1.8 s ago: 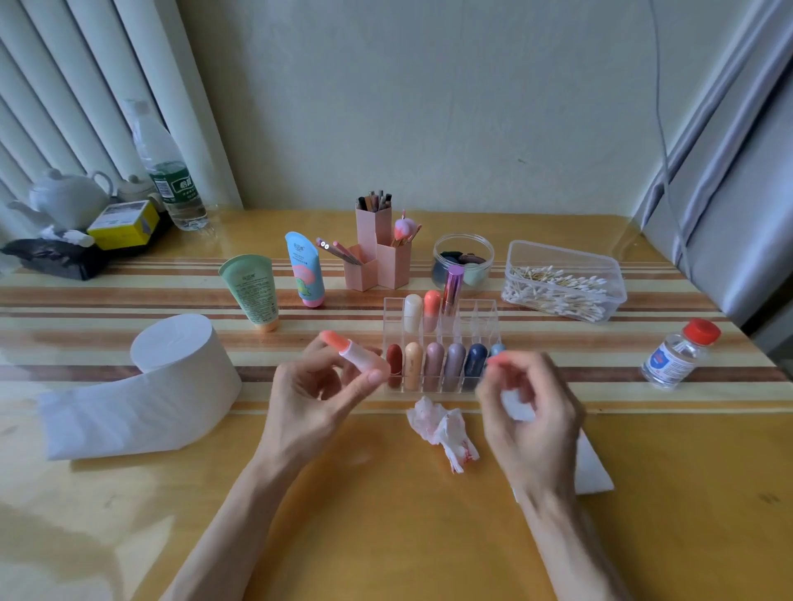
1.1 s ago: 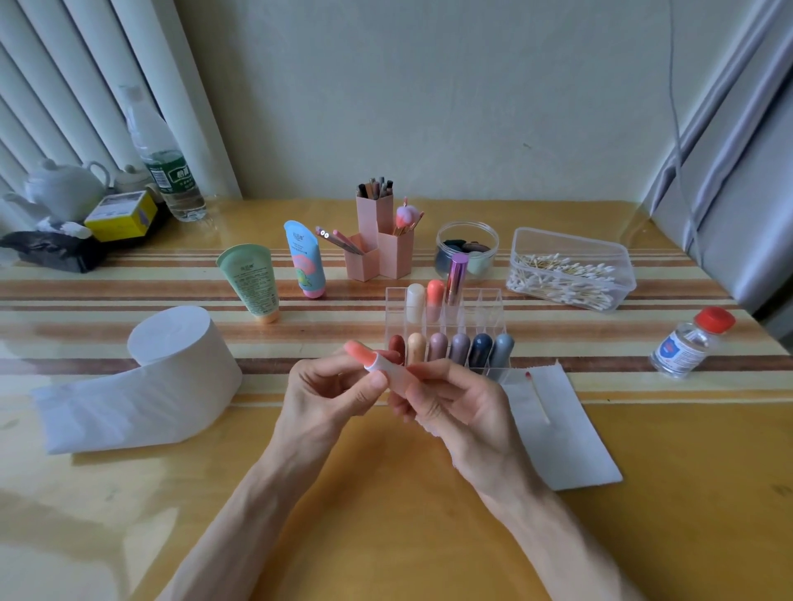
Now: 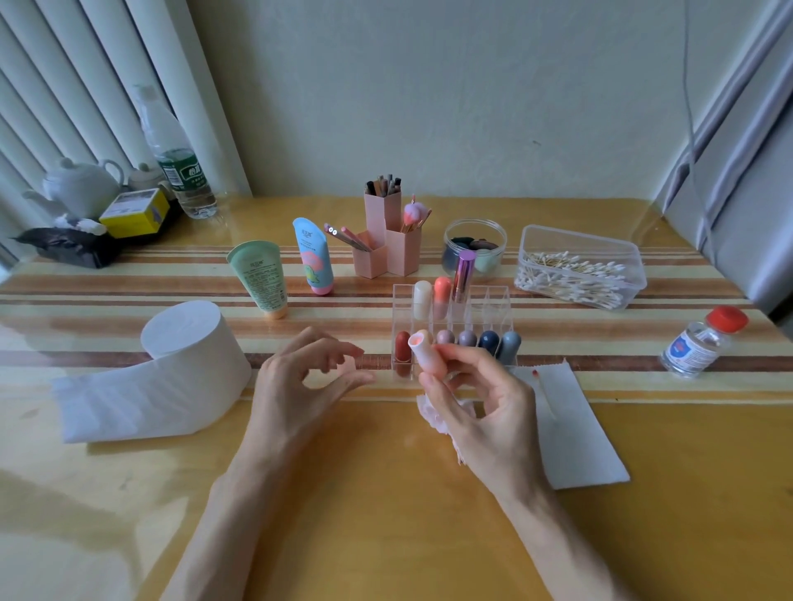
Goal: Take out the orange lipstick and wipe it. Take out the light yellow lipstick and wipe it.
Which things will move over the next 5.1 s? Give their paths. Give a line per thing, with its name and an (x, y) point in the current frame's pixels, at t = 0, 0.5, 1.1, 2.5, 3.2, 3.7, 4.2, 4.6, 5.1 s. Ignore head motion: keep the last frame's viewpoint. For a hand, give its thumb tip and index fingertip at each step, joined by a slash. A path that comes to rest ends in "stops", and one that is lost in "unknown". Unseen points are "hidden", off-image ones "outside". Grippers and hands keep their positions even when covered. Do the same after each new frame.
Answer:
orange lipstick in pink tube: (428, 356) (426, 356) (419, 366) (403, 307) stops
pink lipstick cap: (347, 366) (346, 363) (376, 356) (403, 289) stops
light yellow lipstick in white tube: (423, 305) (423, 305) (423, 305) (423, 305) (424, 302) (420, 272) (435, 364) (438, 354) (427, 360)
translucent white lipstick cap: (423, 289) (423, 289) (423, 289) (423, 289) (425, 288) (422, 266) (381, 331) (340, 371) hidden
left hand: (375, 373)/(360, 351) (352, 367)/(357, 352) (376, 362)/(372, 349) (405, 272)/(397, 255) (421, 299)/(417, 276) (428, 282)/(422, 265) (390, 334)/(378, 328) (349, 385)/(348, 346) (421, 361)/(418, 346)
right hand: (427, 381)/(433, 356) (430, 380)/(434, 353) (432, 379)/(432, 350) (475, 354)/(469, 348) (485, 350)/(478, 349) (476, 352)/(479, 352) (434, 378)/(441, 359) (439, 371)/(445, 354) (427, 377)/(432, 356)

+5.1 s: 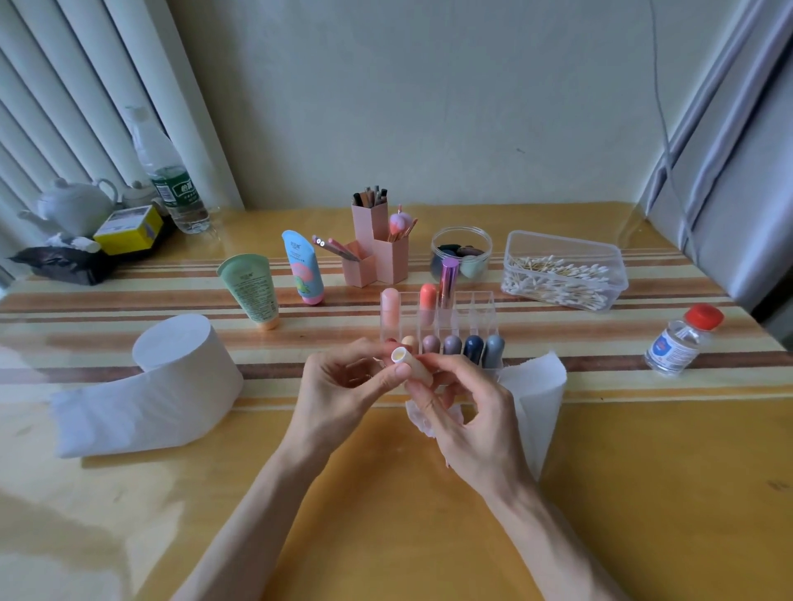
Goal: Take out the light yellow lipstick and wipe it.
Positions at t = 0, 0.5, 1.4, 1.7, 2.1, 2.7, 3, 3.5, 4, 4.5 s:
light yellow lipstick in white tube: (411, 366) (407, 372) (382, 361) (355, 351) (353, 347) (392, 358) (388, 359) (414, 366) (425, 390) (425, 397)
crumpled stained tissue: (423, 419) (423, 419) (423, 419) (438, 417) (434, 426) (459, 377) (476, 365) (448, 384) (440, 387) (449, 399)
left hand: (406, 367)/(404, 352) (393, 374)/(396, 358) (404, 379)/(404, 365) (382, 357)/(383, 357) (376, 361)/(380, 364) (394, 380)/(403, 381) (398, 387)/(397, 381) (399, 381)/(416, 402) (411, 393)/(421, 439) (413, 398)/(419, 443)
right hand: (413, 382)/(417, 361) (408, 389)/(413, 370) (437, 367)/(414, 385) (412, 422)/(434, 414) (425, 449)/(398, 403) (453, 381)/(438, 373) (461, 362)/(467, 368) (448, 367)/(423, 365) (430, 391)/(432, 411) (428, 396)/(397, 393)

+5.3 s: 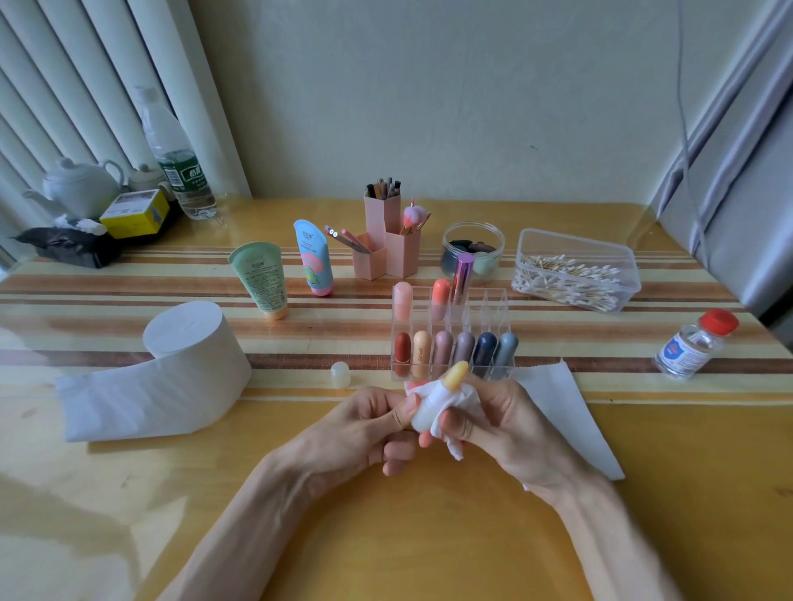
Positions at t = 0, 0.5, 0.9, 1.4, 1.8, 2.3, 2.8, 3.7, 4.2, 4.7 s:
light yellow lipstick in white tube: (440, 397) (455, 369) stops
crumpled stained tissue: (455, 403) (454, 384) (456, 380) stops
left hand: (425, 396)/(434, 445) (430, 382)/(447, 409) (436, 390)/(442, 393) (433, 377)/(446, 390) (435, 389)/(449, 395) (430, 377)/(453, 399) (432, 383)/(449, 398) (435, 386)/(445, 400) (427, 383)/(440, 393) (433, 381)/(456, 417)
right hand: (445, 409)/(422, 403) (447, 379)/(432, 387) (447, 380)/(438, 406) (449, 380)/(437, 398) (449, 379)/(435, 393) (449, 368)/(448, 404) (450, 374)/(441, 400) (450, 373)/(438, 397) (448, 373)/(447, 406) (454, 370)/(431, 382)

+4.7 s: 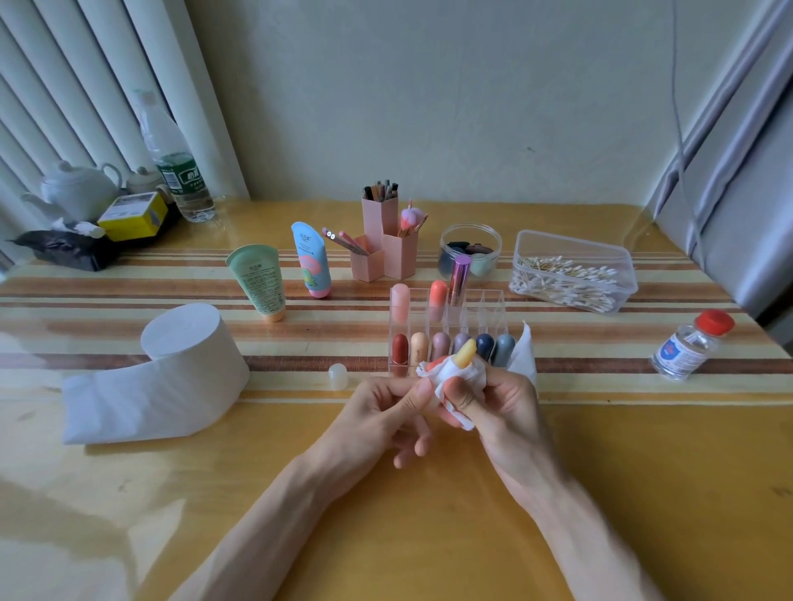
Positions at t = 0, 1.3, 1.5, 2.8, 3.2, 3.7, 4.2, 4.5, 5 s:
light yellow lipstick in white tube: (454, 368) (449, 368) (459, 365) (363, 347) stops
translucent white lipstick cap: (338, 375) (338, 375) (338, 375) hidden hidden hidden (334, 345) (390, 376) (398, 379)
crumpled stained tissue: (455, 380) (454, 378) (459, 376) (472, 368) (469, 371) (461, 367) (461, 365) (430, 385) (421, 396)
left hand: (430, 382)/(454, 418) (438, 405)/(422, 387) (431, 387)/(444, 379) (386, 365)/(374, 359) (379, 352)/(365, 342) (383, 367)/(361, 342) (347, 353)/(348, 341) (394, 384)/(407, 371) (407, 385)/(412, 373)
right hand: (450, 372)/(428, 383) (444, 375)/(441, 409) (453, 375)/(434, 375) (461, 364)/(447, 380) (456, 365)/(441, 383) (454, 366)/(442, 386) (455, 375)/(441, 385) (422, 394)/(415, 381) (410, 407)/(409, 372)

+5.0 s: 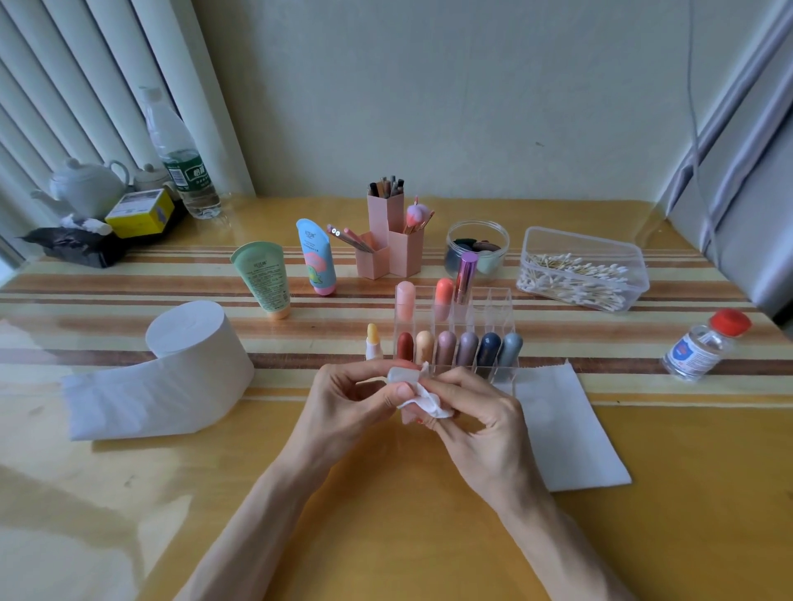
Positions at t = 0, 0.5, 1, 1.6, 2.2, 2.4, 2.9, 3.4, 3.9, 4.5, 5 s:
left hand: (412, 384)/(417, 373) (408, 390)/(418, 365) (409, 379)/(418, 369) (408, 376)/(424, 369) (410, 379)/(425, 380) (410, 370)/(429, 374) (405, 368)/(421, 403) (402, 366)/(413, 402) (415, 378)/(421, 378) (403, 360)/(407, 400) (407, 372)/(419, 392)
right hand: (415, 406)/(414, 371) (429, 396)/(420, 379) (433, 395)/(426, 373) (433, 393)/(423, 379) (429, 395)/(422, 382) (437, 389)/(428, 381) stops

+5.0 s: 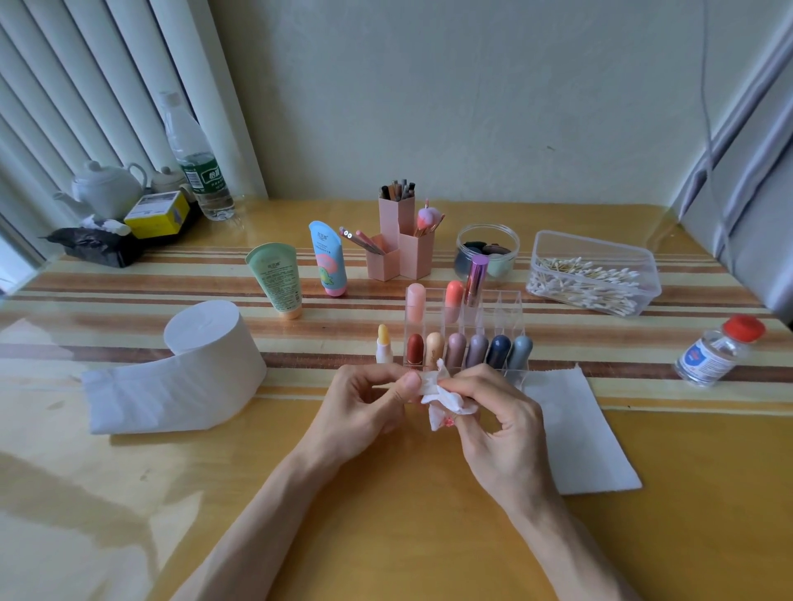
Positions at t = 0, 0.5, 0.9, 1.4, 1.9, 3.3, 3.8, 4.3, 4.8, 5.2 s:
light yellow lipstick in white tube: (383, 346) (383, 346) (383, 346) (383, 346) (383, 346) (401, 356) (428, 365) stops
translucent white lipstick cap: (426, 382) (397, 372) (342, 362) (350, 366) stops
crumpled stained tissue: (446, 399) (458, 407) (438, 425) (429, 439) stops
red-tipped cotton swab: hidden hidden hidden hidden hidden (496, 345) (436, 381) stops
left hand: (417, 373)/(429, 392) (392, 377)/(397, 364) (350, 367)/(347, 357) (357, 374)/(357, 357) (381, 378)/(367, 341) (412, 385)/(412, 387) (432, 398)/(438, 394) (427, 391)/(439, 373) (422, 387)/(434, 378) (424, 384)/(440, 393)
right hand: (441, 393)/(437, 387) (444, 389)/(434, 391) (424, 412)/(415, 409) (443, 403)/(443, 405) (529, 374)/(536, 401) (505, 362)/(498, 345) (449, 394)/(446, 384) (445, 393)/(438, 374) (448, 388)/(441, 379) (449, 387)/(442, 376)

